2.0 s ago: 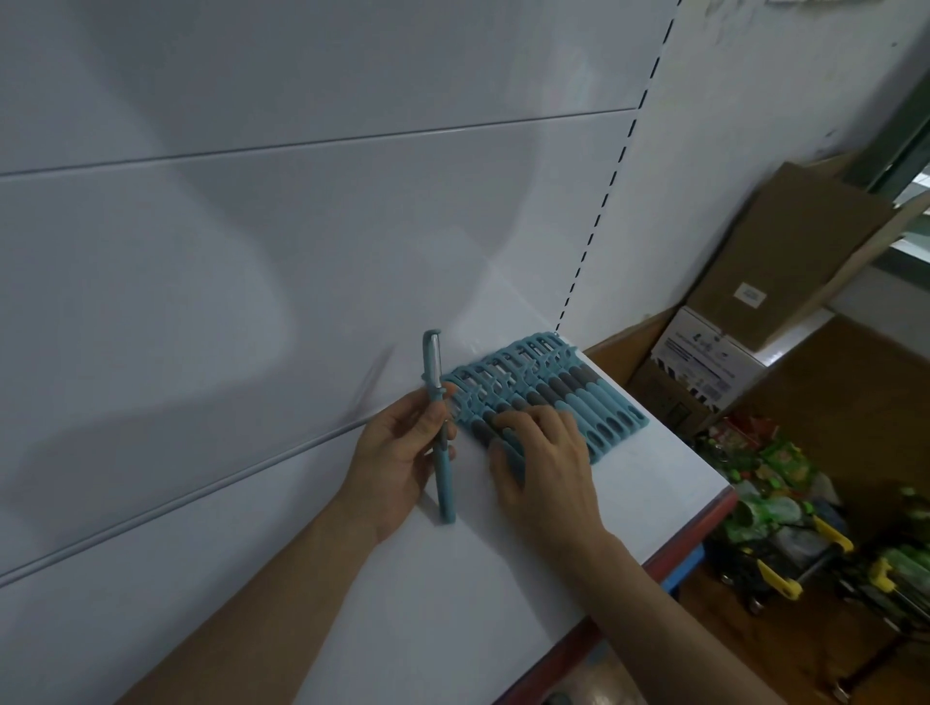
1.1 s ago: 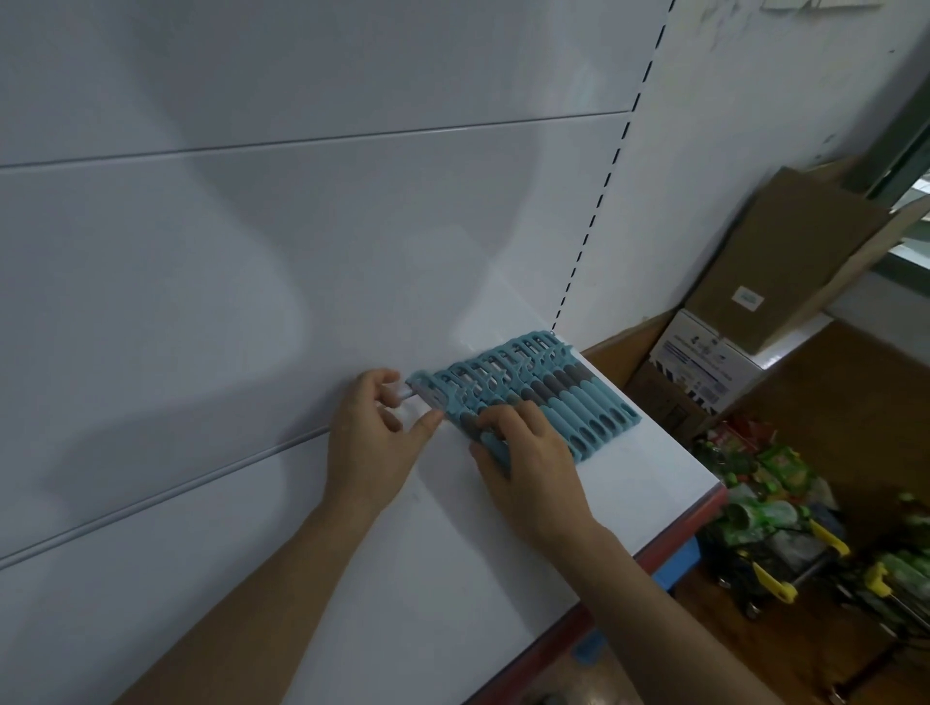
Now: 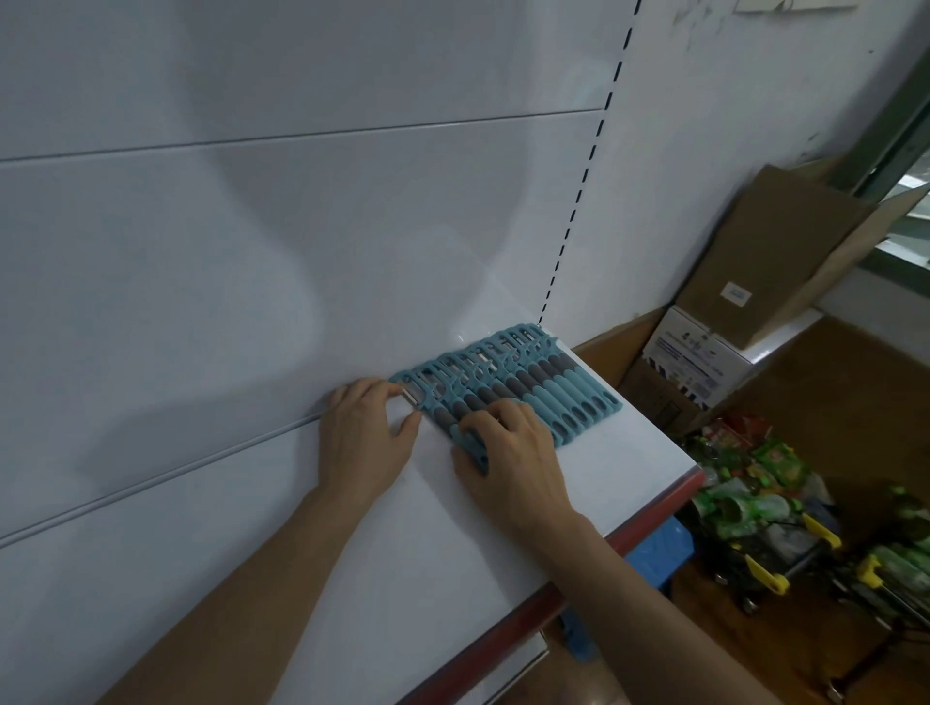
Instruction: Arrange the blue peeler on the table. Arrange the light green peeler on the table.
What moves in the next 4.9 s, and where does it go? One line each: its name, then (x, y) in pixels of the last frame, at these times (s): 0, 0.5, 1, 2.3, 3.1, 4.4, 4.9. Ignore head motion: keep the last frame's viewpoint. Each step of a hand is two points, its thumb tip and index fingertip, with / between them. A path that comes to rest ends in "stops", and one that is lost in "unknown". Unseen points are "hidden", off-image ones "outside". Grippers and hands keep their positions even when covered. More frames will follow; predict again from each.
left hand: (412, 420)/(398, 400) (259, 547)/(238, 488) unknown
right hand: (458, 448)/(464, 429) (414, 497)/(420, 450) outside unknown

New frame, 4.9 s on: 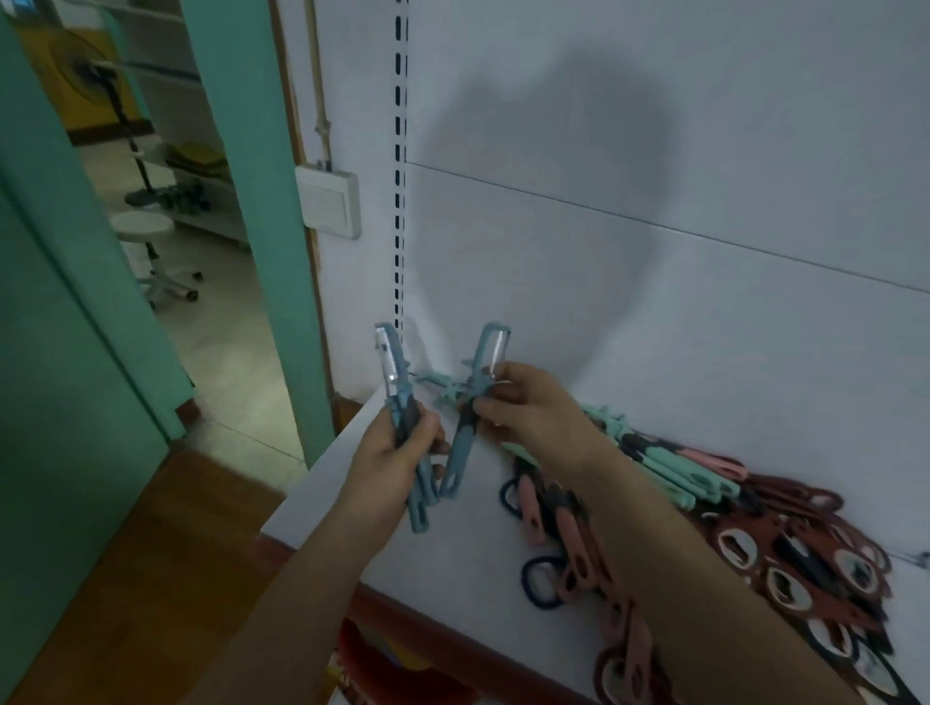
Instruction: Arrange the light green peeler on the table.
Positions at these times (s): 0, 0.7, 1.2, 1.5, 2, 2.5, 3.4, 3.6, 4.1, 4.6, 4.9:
bunch of blue peelers: (407, 429) (600, 423) (596, 397) (566, 377) (506, 401) (554, 395) outside outside outside outside outside
bunch of light green peelers: (647, 454) (647, 454) (647, 454) (603, 440) (649, 416) (712, 405) outside outside outside outside outside
left hand: (432, 414)/(436, 419) (601, 435)/(580, 422) (602, 414)/(599, 400) (581, 402)/(574, 399) (531, 414)/(529, 415) (602, 397)/(596, 395) outside outside outside outside outside
right hand: (472, 408)/(470, 394) (633, 493)/(622, 448) (680, 459)/(667, 448) (612, 482)/(630, 429) (646, 460)/(666, 427) (682, 431)/(687, 413) outside outside outside outside outside

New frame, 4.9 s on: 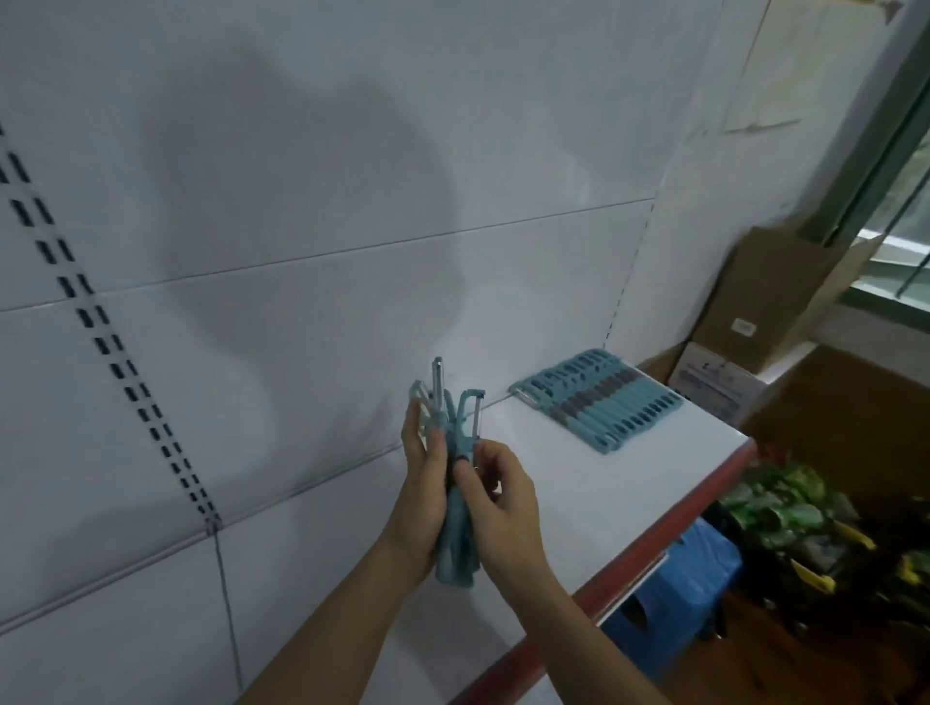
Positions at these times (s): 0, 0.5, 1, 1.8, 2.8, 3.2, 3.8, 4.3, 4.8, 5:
blue peeler: (462, 465) (538, 431) (564, 412) (552, 415) hidden hidden hidden hidden hidden hidden
bunch of blue peelers: (446, 472) (487, 444) (481, 412) (471, 421) (488, 438) (466, 442) (467, 440) (470, 439) (530, 464) (535, 467)
bunch of light green peelers: (439, 465) (501, 451) (497, 414) (490, 423) (503, 423) (483, 424) (484, 423) (487, 422) (533, 411) (518, 424)
left hand: (440, 426)/(429, 393) (521, 434)/(519, 429) (516, 423)/(507, 415) (503, 429)/(511, 431) (525, 416)/(516, 403) (498, 427)/(503, 412) (501, 426)/(505, 409) (502, 427)/(509, 410) (528, 451)/(530, 378) (525, 415)/(520, 376)
right hand: (458, 462)/(459, 459) (540, 419)/(528, 413) (558, 422)/(564, 402) (554, 423)/(550, 413) (551, 399)/(545, 397) (556, 404)/(566, 401) (543, 423)/(541, 417) (539, 419)/(543, 408) (512, 430)/(538, 410) (525, 424)/(538, 419)

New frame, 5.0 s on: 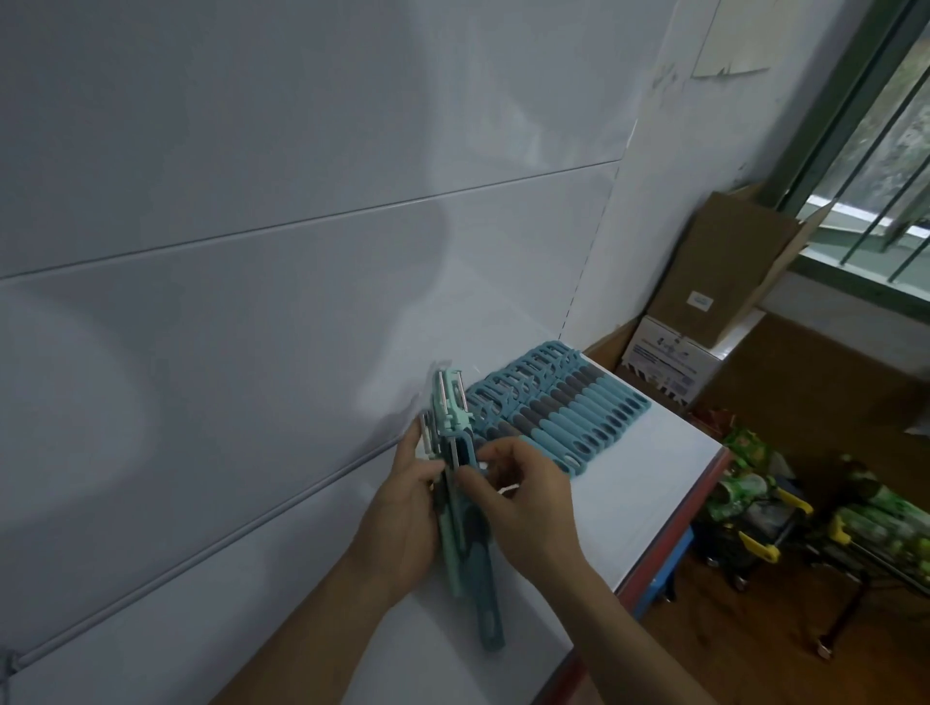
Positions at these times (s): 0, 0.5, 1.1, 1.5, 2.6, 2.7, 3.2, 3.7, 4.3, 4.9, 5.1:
bunch of blue peelers: (474, 535) (494, 509) (480, 456) (480, 455) (469, 459) (469, 459) hidden hidden hidden hidden hidden
bunch of light green peelers: (450, 472) (419, 482) (388, 469) (390, 473) (385, 480) (382, 478) (370, 494) (370, 495) (373, 497) (364, 497) (362, 494)
light green peeler: hidden hidden hidden hidden (501, 456) (496, 457) (458, 472) (466, 471) (459, 466) stops
left hand: (460, 463)/(453, 403) (442, 480)/(443, 441) (407, 474)/(423, 438) (410, 476)/(426, 440) (417, 488)/(414, 462) (419, 485)/(414, 457) (404, 501)/(394, 473) (405, 498)/(404, 470) (399, 499)/(403, 470) (397, 503)/(406, 449) (390, 507)/(406, 452)
right hand: (461, 471)/(476, 465) (486, 479)/(487, 468) (486, 478)/(476, 456) (484, 464)/(475, 450) (489, 462)/(489, 434) (487, 468)/(488, 429) (461, 471)/(454, 473) (471, 481)/(467, 471) (456, 465)/(460, 459) (484, 443)/(470, 466) (476, 463)/(475, 437)

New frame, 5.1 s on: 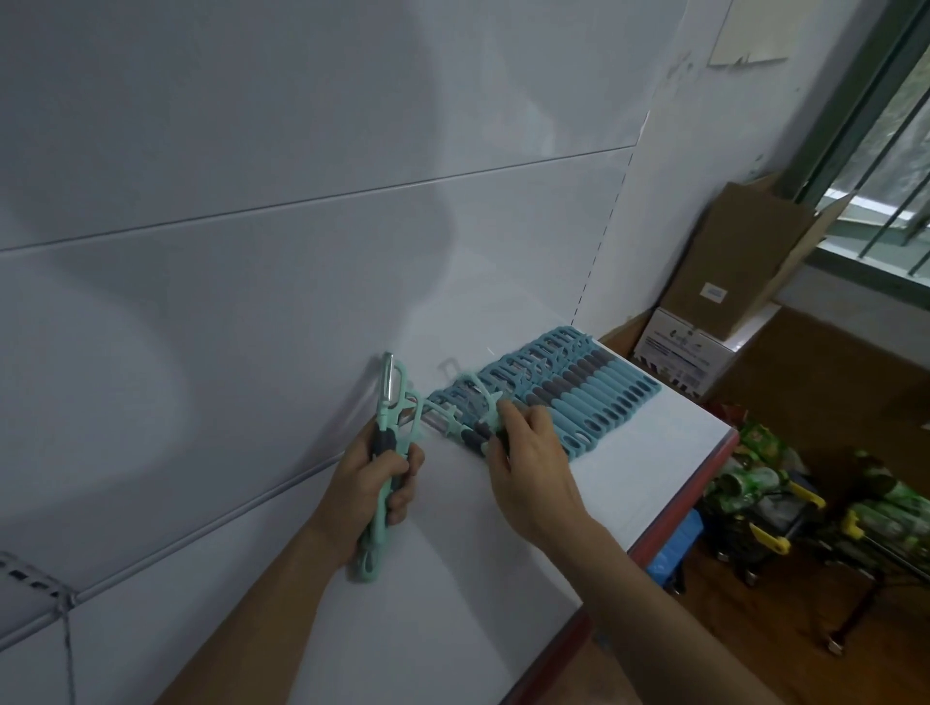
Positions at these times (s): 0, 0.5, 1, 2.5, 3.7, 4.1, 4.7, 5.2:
bunch of light green peelers: (384, 458) (382, 458) (382, 455) (363, 462) (371, 458) (402, 452) (414, 450) (393, 443)
light green peeler: (503, 426) (468, 447) (464, 443) hidden (465, 450) stops
light green peeler: hidden hidden hidden (450, 447) (448, 461) stops
left hand: (410, 470)/(424, 421) (408, 468)/(417, 430) (409, 465)/(418, 434) (386, 482)/(400, 433) (398, 468)/(405, 439) (407, 461)/(423, 450) (427, 449)/(437, 449) (411, 446)/(427, 431)
right hand: (491, 434)/(490, 410) (463, 453)/(466, 452) (463, 447)/(457, 444) (455, 451)/(455, 447) (526, 429)/(517, 428) (472, 487)/(474, 474) (526, 459)/(511, 450) (501, 460)/(492, 450)

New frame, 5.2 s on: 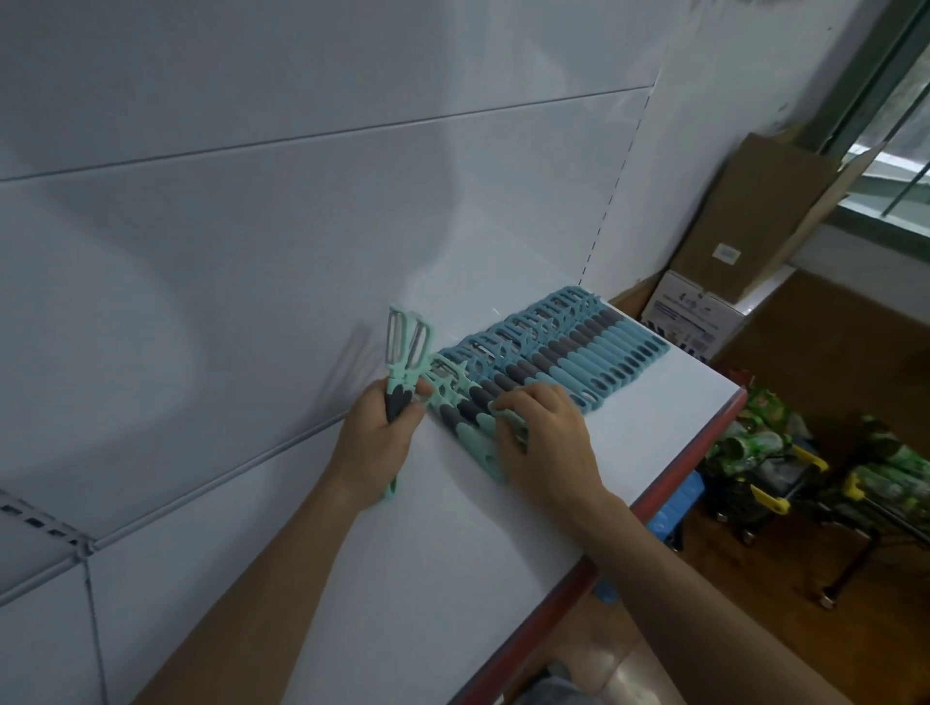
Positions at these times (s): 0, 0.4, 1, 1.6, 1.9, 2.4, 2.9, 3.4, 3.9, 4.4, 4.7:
bunch of light green peelers: (398, 400) (385, 403) (381, 405) (358, 395) (367, 395) (367, 400) (381, 396) (406, 398) (423, 418) (426, 432) (424, 436)
light green peeler: hidden (416, 399) (421, 397) (423, 398) (445, 383) (439, 417) (435, 410) (436, 414) (436, 418) stops
left hand: (416, 403)/(432, 388) (414, 394)/(430, 382) (380, 395)/(401, 409) (358, 384)/(383, 388) (368, 389)/(388, 399) (367, 400)/(392, 396) (374, 398)/(402, 386) (394, 401)/(414, 404) (369, 442)/(373, 421) (382, 440)/(384, 390) (396, 436)/(392, 396)
right hand: (506, 417)/(498, 407) (411, 423)/(430, 405) (422, 415)/(426, 401) (411, 414)/(410, 403) (444, 401)/(452, 375) (446, 429)/(444, 422) (427, 418)/(433, 412) (421, 429)/(433, 412) (444, 436)/(439, 430) (443, 448)/(441, 452) (438, 450)/(434, 442)

